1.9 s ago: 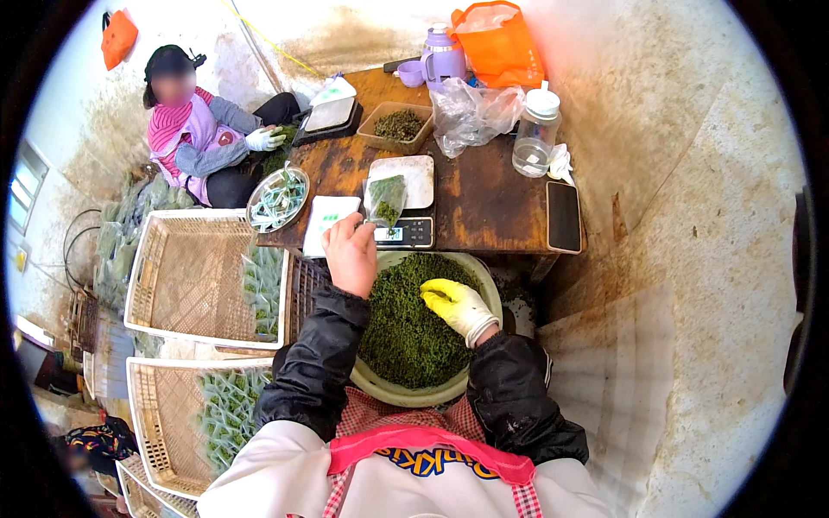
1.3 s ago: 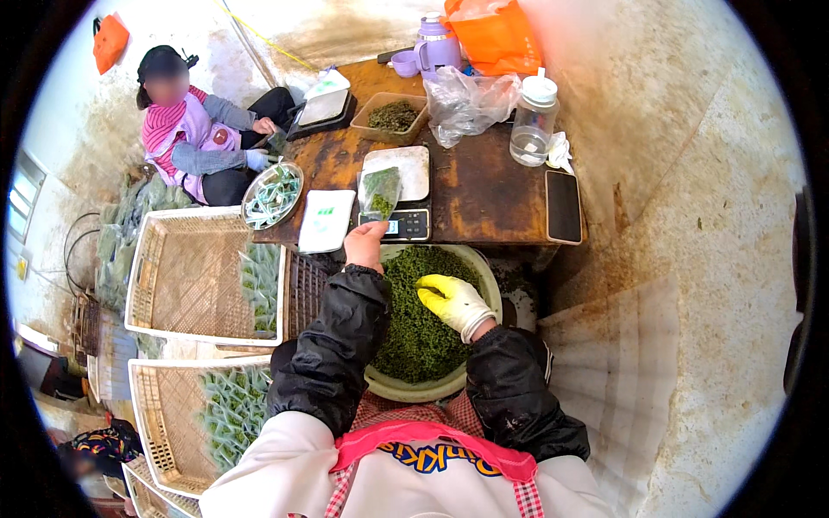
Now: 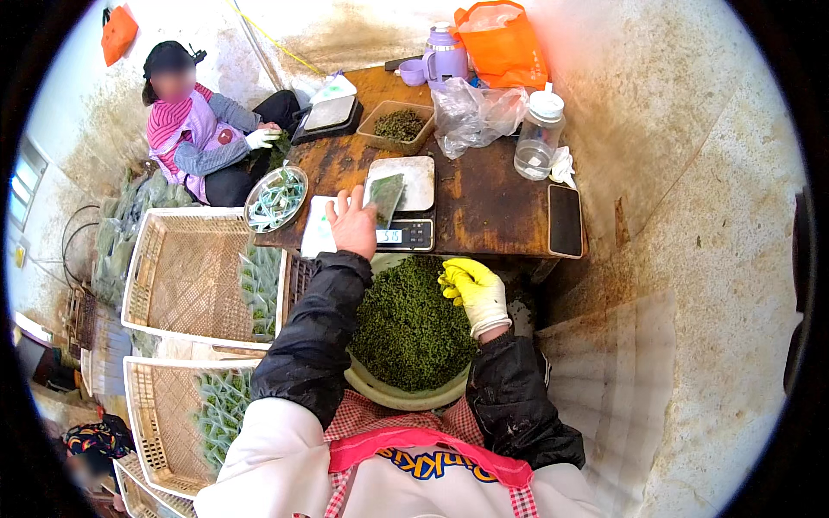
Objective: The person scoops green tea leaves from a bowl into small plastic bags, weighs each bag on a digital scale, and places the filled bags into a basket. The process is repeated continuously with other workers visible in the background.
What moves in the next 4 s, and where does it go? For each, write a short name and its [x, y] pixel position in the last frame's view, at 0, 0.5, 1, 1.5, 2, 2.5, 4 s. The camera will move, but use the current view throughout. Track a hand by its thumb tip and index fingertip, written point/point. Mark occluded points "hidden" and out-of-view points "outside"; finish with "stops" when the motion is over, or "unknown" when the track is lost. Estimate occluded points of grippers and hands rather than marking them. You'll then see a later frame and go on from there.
left hand: [371, 218]/[374, 210] [431, 301]/[424, 282] [411, 293]/[409, 286] [377, 221]/[381, 206] [425, 302]/[421, 287] [406, 299]/[406, 294] [385, 256]/[384, 255]
right hand: [451, 270]/[447, 264] [439, 279]/[431, 272] [451, 269]/[443, 263] [444, 272]/[435, 267] [429, 286]/[418, 278] [420, 292]/[412, 283] [422, 304]/[420, 298]

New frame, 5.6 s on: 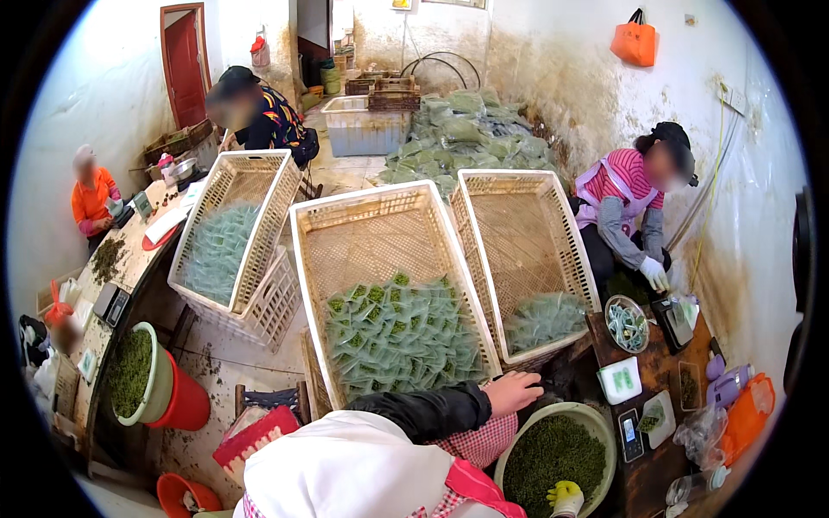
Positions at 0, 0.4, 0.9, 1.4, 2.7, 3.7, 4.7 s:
left hand: [535, 396]/[544, 387] [536, 409]/[545, 401] [531, 410]/[542, 401] [534, 410]/[543, 401] [535, 411]/[542, 402] [528, 405]/[539, 398] [627, 411]/[633, 412]
right hand: [559, 483]/[559, 482] [557, 484]/[558, 483] [556, 482]/[553, 484] [553, 484]/[551, 486] [547, 486]/[547, 485] [543, 486]/[546, 482] [567, 477]/[580, 463]

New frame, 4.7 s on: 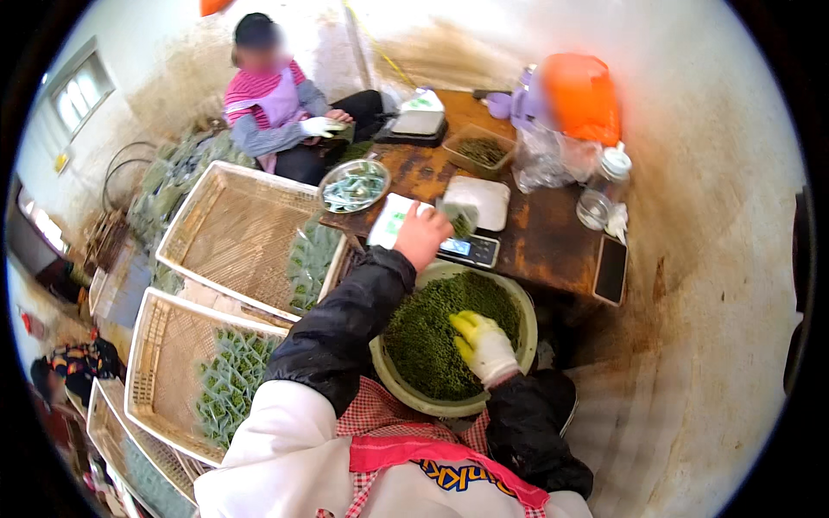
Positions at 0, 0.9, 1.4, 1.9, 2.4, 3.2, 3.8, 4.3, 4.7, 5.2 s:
small clear plastic bag for tea leaves: [457, 218] hidden hidden [221, 354] [224, 349] hidden hidden hidden hidden hidden
small clear plastic bag for tea leaves: hidden hidden hidden hidden hidden hidden [411, 220] [405, 220] [424, 287] [414, 337]
left hand: [438, 238]/[444, 232] [410, 418]/[408, 414] [399, 430]/[399, 421] [233, 366]/[235, 362] [226, 359]/[229, 359] [351, 517]/outside [409, 253]/[396, 242] [385, 240]/[387, 235] [435, 335]/[431, 329] [428, 366]/[436, 358]
right hand: [461, 340]/[455, 319] [443, 413]/[426, 402] [413, 430]/[409, 422] [397, 402]/[381, 383] [419, 405]/[411, 396] [436, 424]/[436, 415] [445, 407]/[443, 398] [441, 410]/[439, 400] [448, 328]/[453, 308] [440, 365]/[445, 347]

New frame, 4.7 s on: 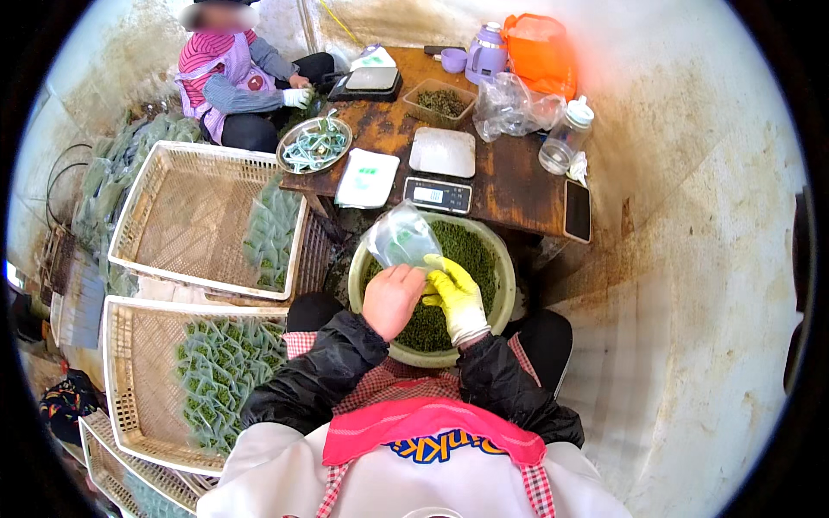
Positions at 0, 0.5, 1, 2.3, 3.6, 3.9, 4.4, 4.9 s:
small clear plastic bag for tea leaves: [403, 238] [395, 292] [399, 297] [426, 298] [421, 300] [422, 293] [422, 300] [407, 306]
left hand: [421, 286]/[417, 280] [416, 319]/[423, 310] [390, 298]/[394, 293] [409, 299]/[416, 289] [411, 301]/[415, 285] [406, 290]/[413, 278] [409, 292]/[408, 283] [398, 293]/[399, 288]
right hand: [432, 277]/[433, 257] [422, 317]/[424, 299] [421, 336]/[407, 332] [444, 273]/[435, 248] [436, 292]/[432, 276] [447, 285]/[442, 266] [432, 308]/[427, 288] [420, 316]/[418, 301]

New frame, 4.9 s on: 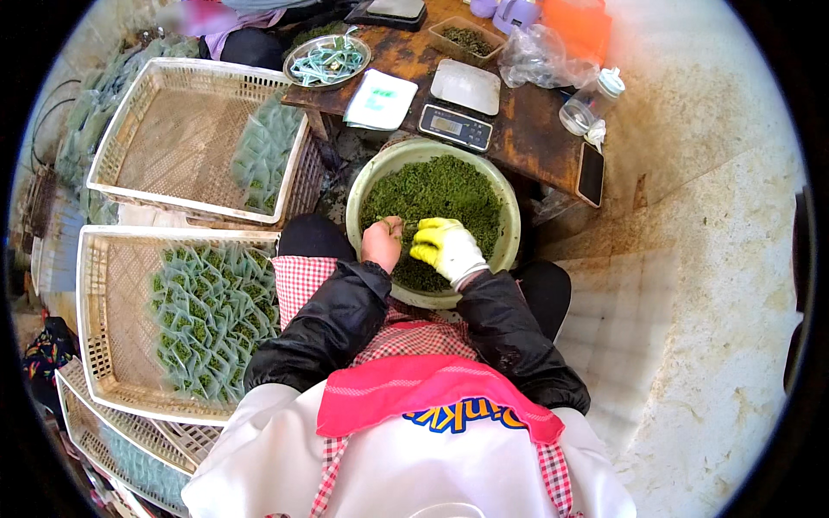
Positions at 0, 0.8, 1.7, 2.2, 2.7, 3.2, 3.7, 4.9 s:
small clear plastic bag for tea leaves: [405, 241] [432, 267] [467, 90] [467, 90] [467, 90] [467, 90] [456, 92] [459, 93]
left hand: [397, 226]/[399, 221] [421, 254]/[423, 247] [428, 201]/[429, 203] [461, 200]/[460, 177] [453, 182]/[458, 163] [449, 183]/[450, 177] [423, 114]/[422, 115] [434, 104]/[437, 98]
right hand: [420, 253]/[419, 236] [470, 208]/[462, 199] [471, 188]/[472, 182] [463, 184]/[458, 178] [474, 176]/[459, 170] [484, 167]/[472, 160] [490, 165]/[478, 162] [473, 171]/[462, 168]

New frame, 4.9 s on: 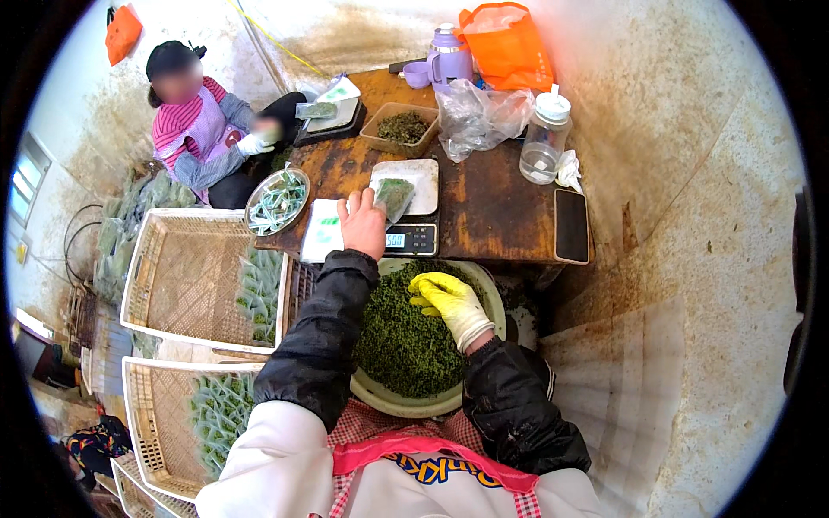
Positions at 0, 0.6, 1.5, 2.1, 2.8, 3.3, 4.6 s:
left hand: [376, 218]/[379, 210] [417, 320]/[410, 298] [376, 239]/[374, 232] [377, 225]/[379, 220] [416, 339]/[415, 333] [418, 333]/[419, 318] [394, 289]/[392, 284]
right hand: [424, 282]/[415, 280] [430, 294]/[415, 290] [421, 301]/[412, 297] [422, 308]/[414, 301] [421, 309]/[416, 298] [414, 325]/[409, 312] [425, 312]/[419, 300]

